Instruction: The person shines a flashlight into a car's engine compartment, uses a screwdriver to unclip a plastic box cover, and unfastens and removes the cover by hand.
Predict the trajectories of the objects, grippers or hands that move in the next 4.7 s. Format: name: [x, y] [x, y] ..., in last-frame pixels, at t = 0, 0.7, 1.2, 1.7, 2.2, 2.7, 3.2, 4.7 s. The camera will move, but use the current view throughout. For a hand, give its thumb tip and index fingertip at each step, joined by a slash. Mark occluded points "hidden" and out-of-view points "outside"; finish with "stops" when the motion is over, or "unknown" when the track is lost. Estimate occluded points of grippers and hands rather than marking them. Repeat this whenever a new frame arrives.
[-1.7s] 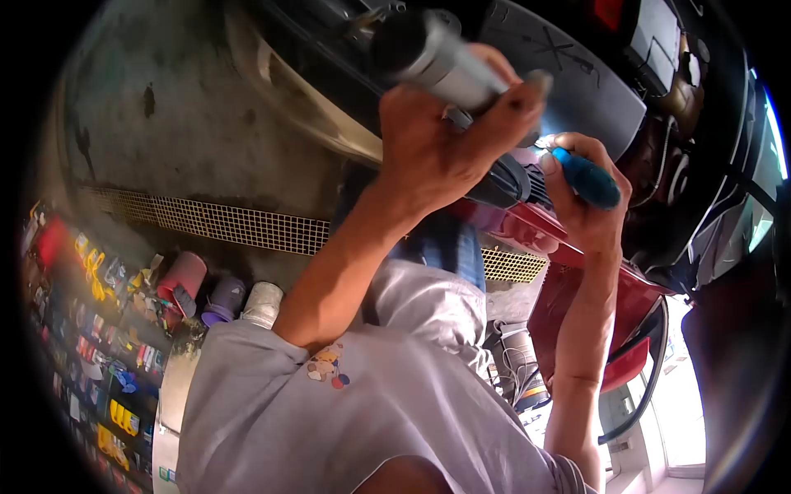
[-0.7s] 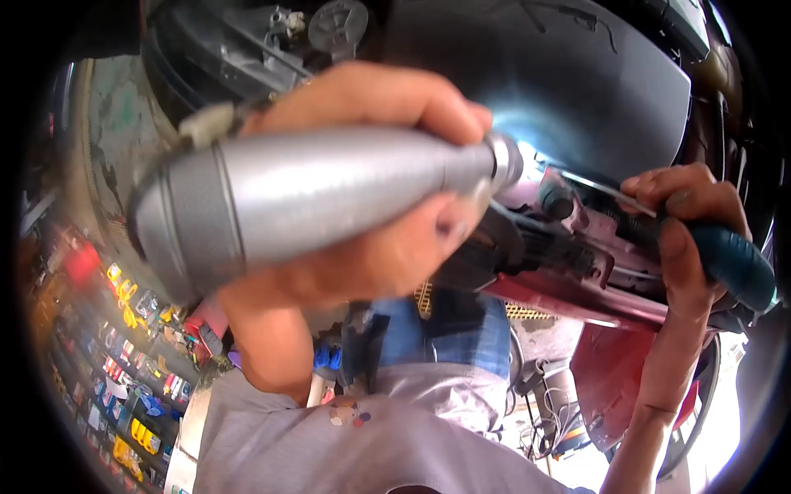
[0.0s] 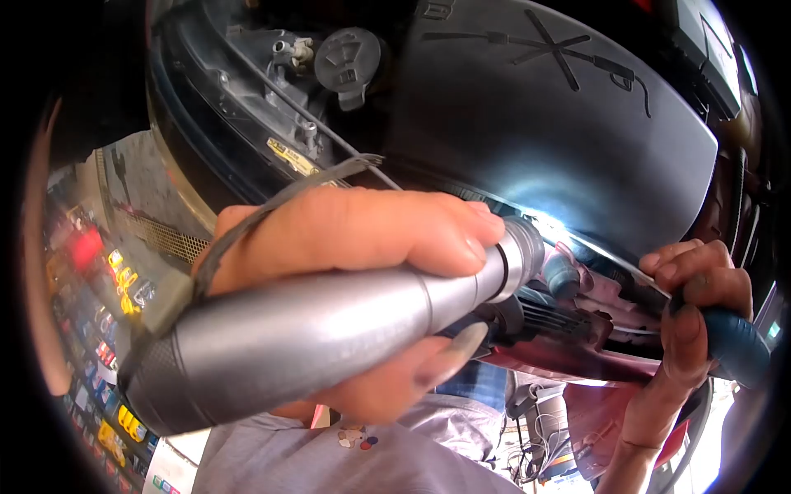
silver metal flashlight: [340, 324] [339, 311] [332, 319] [339, 315] [286, 290] [304, 325] [299, 334] [341, 318]
blue-handled screwdriver: [682, 306] [676, 281] [672, 286] [684, 301] [667, 316] [656, 337] [658, 332] [642, 332]
left hand: [459, 404]/[454, 242] [437, 388]/[429, 230] [391, 394]/[379, 237] [394, 376]/[421, 209] [348, 350]/[354, 223] [409, 340]/[426, 216] [395, 353]/[418, 237] [436, 352]/[431, 243]
right hand: [677, 327]/[689, 291] [675, 299]/[674, 261] [675, 308]/[676, 270] [690, 329]/[694, 288] [665, 342]/[670, 300] [651, 370]/[665, 328] [646, 367]/[662, 334] [626, 360]/[639, 341]

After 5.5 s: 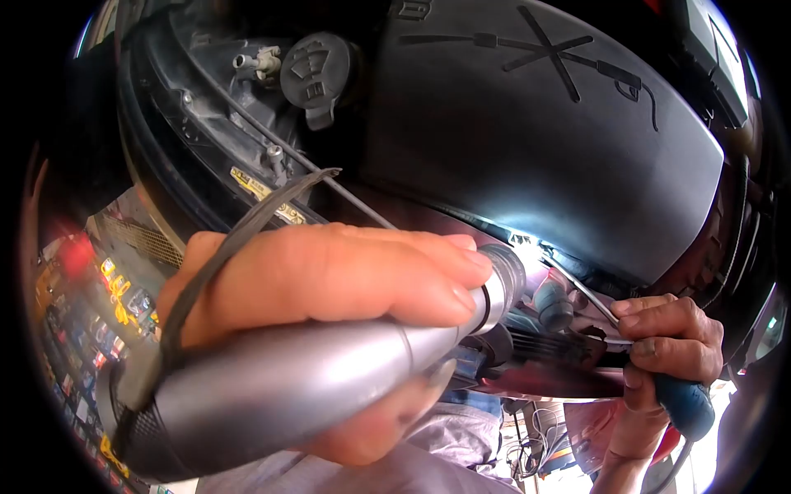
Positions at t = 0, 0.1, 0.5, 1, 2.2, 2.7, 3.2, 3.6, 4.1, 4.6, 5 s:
silver metal flashlight: [321, 370] [329, 368] [311, 363] [295, 359] [297, 362] [311, 376] hidden hidden hidden hidden hidden
blue-handled screwdriver: [637, 346] [643, 342] [642, 349] [639, 357] [640, 342] [633, 354] [632, 344] [648, 327] [671, 341] [688, 351] [700, 292]
left hand: [422, 396]/[421, 295] [421, 400]/[420, 300] [402, 414]/[374, 306] [420, 382]/[426, 269] [393, 394]/[401, 272] [385, 395]/[404, 275] unknown
right hand: [619, 389]/[642, 352] [622, 382]/[644, 349] [617, 388]/[644, 348] [627, 373]/[645, 350] [618, 345]/[633, 338] [604, 366]/[628, 339] [613, 350]/[624, 315] [629, 320]/[628, 293] [648, 290]/[606, 263] [653, 274]/[602, 246] [673, 252]/[624, 218]

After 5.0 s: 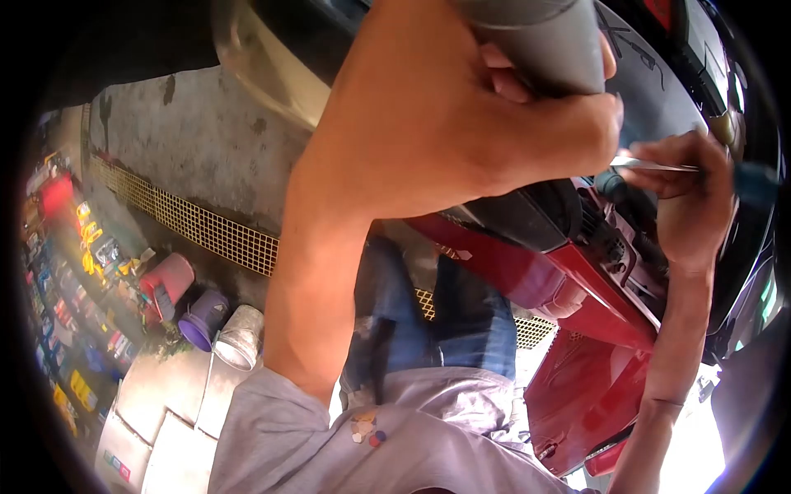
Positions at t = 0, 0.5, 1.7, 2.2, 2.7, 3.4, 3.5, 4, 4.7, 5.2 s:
silver metal flashlight: hidden hidden hidden hidden hidden [513, 50] [511, 20] [589, 62] [538, 59] outside
blue-handled screwdriver: [711, 175] [711, 174] [688, 190] [693, 157] [691, 181] [700, 153] [706, 176] [696, 192] [637, 136] [617, 134]
right hand: [691, 147]/[659, 135] [691, 127]/[651, 150] [648, 134]/[641, 175] [653, 125]/[637, 160] [649, 139]/[635, 158] [650, 140]/[642, 135] [680, 141]/[655, 160] [696, 180]/[662, 186] [622, 157]/[641, 121] [606, 161]/[625, 101]

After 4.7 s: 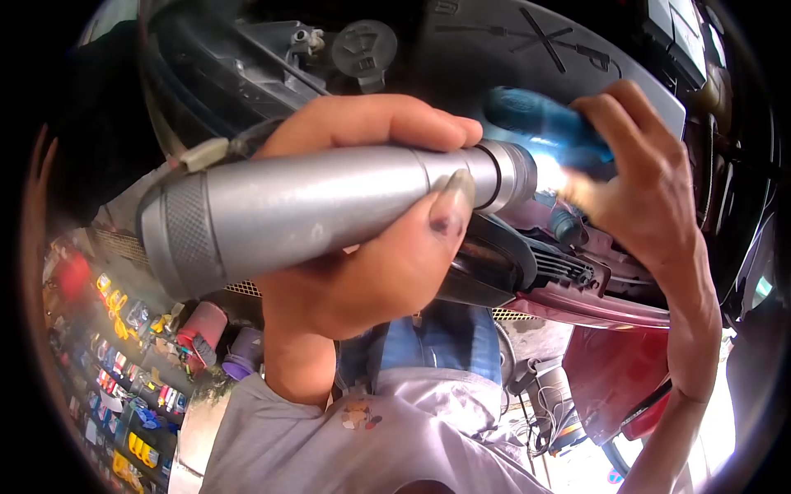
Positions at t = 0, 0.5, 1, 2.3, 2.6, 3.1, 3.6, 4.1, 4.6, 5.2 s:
silver metal flashlight: [340, 204] [217, 180] [211, 174] [148, 102] [151, 101] [230, 23] outside outside hidden hidden
blue-handled screwdriver: [581, 138] [550, 149] [543, 160] [547, 73] [527, 68] [565, 86] [600, 65] outside hidden hidden
left hand: [445, 208]/[431, 117] [241, 183]/[244, 80] [236, 167]/[199, 97] [174, 58]/[196, 31] [193, 43]/[181, 31] [281, 22]/outside outside unknown
right hand: [566, 167]/[582, 119] [544, 181]/[553, 106] [548, 170]/[546, 109] [494, 100]/[415, 80] [494, 102]/[414, 70] [480, 100]/[424, 76] [533, 79]/[505, 7] [438, 10]/outside unknown

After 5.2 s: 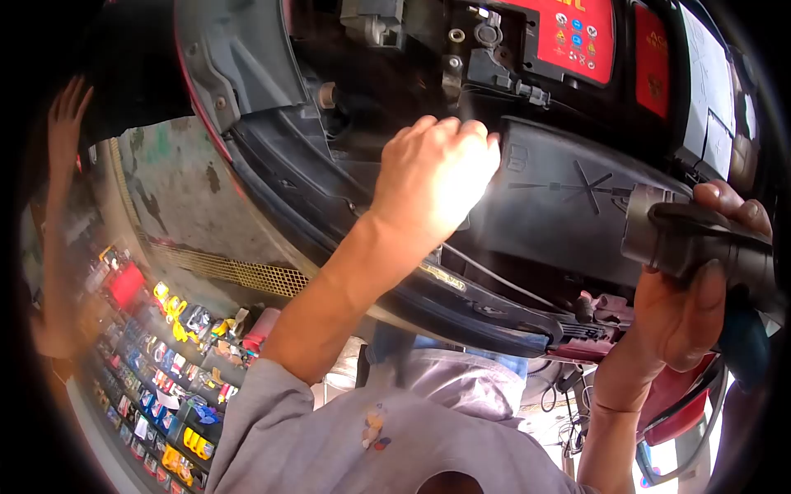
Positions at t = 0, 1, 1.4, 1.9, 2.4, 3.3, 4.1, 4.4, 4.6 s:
silver metal flashlight: [711, 247] [636, 286] [524, 294] [523, 288] [657, 370] [774, 292] hidden [772, 291] [768, 305]
blue-handled screwdriver: [735, 327] [629, 352] [507, 330] [501, 330] [621, 403] [751, 315] [764, 319] [755, 335] [746, 350]
left hand: [486, 144]/[467, 152] [445, 149]/[478, 142] [458, 141]/[456, 138] [453, 138]/[488, 131] [495, 117]/[471, 148] [504, 105]/[473, 145] [498, 119]/[475, 146] [485, 155]/[472, 163] [485, 155]/[474, 160]
right hand: [710, 287]/[732, 186] [579, 295]/[665, 223] [488, 295]/[526, 257] [512, 288]/[527, 256] [625, 307]/[699, 314] unknown

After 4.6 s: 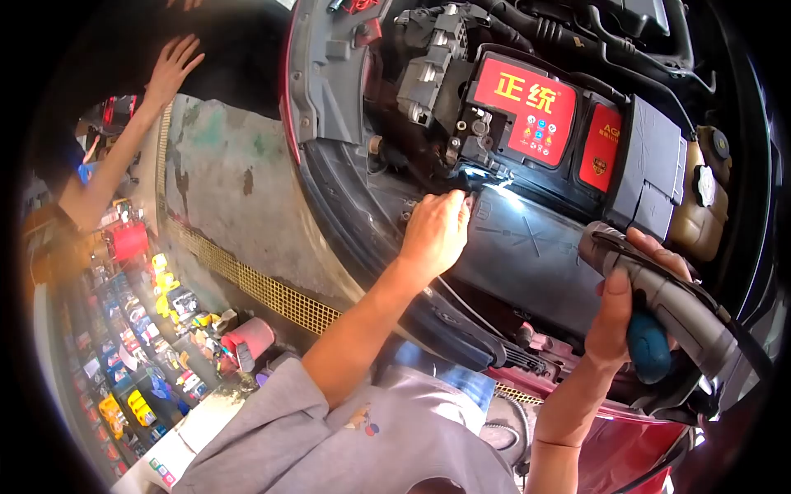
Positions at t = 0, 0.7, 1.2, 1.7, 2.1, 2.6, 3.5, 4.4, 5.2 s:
silver metal flashlight: [661, 294] [671, 303] [658, 302] [628, 283] [607, 282] [556, 252] [531, 257] [612, 317] [651, 347]
blue-handled screwdriver: [645, 333] [658, 345] [655, 351] [634, 333] [610, 333] [569, 285] [542, 287] [565, 281] [623, 318]
left hand: [465, 206]/[458, 209] [463, 217]/[463, 198] [461, 217]/[474, 192] [461, 219]/[461, 208] [457, 213]/[461, 201] [452, 205]/[469, 191] [442, 202]/[455, 203] [448, 206]/[452, 200] [451, 207]/[457, 202]
right hand: [615, 272]/[664, 247] [628, 288]/[663, 254] [618, 288]/[661, 251] [584, 278]/[637, 235] [566, 281]/[619, 234] [516, 263]/[567, 232] [499, 262]/[559, 235] [603, 342]/[635, 301] [663, 373]/[664, 325]

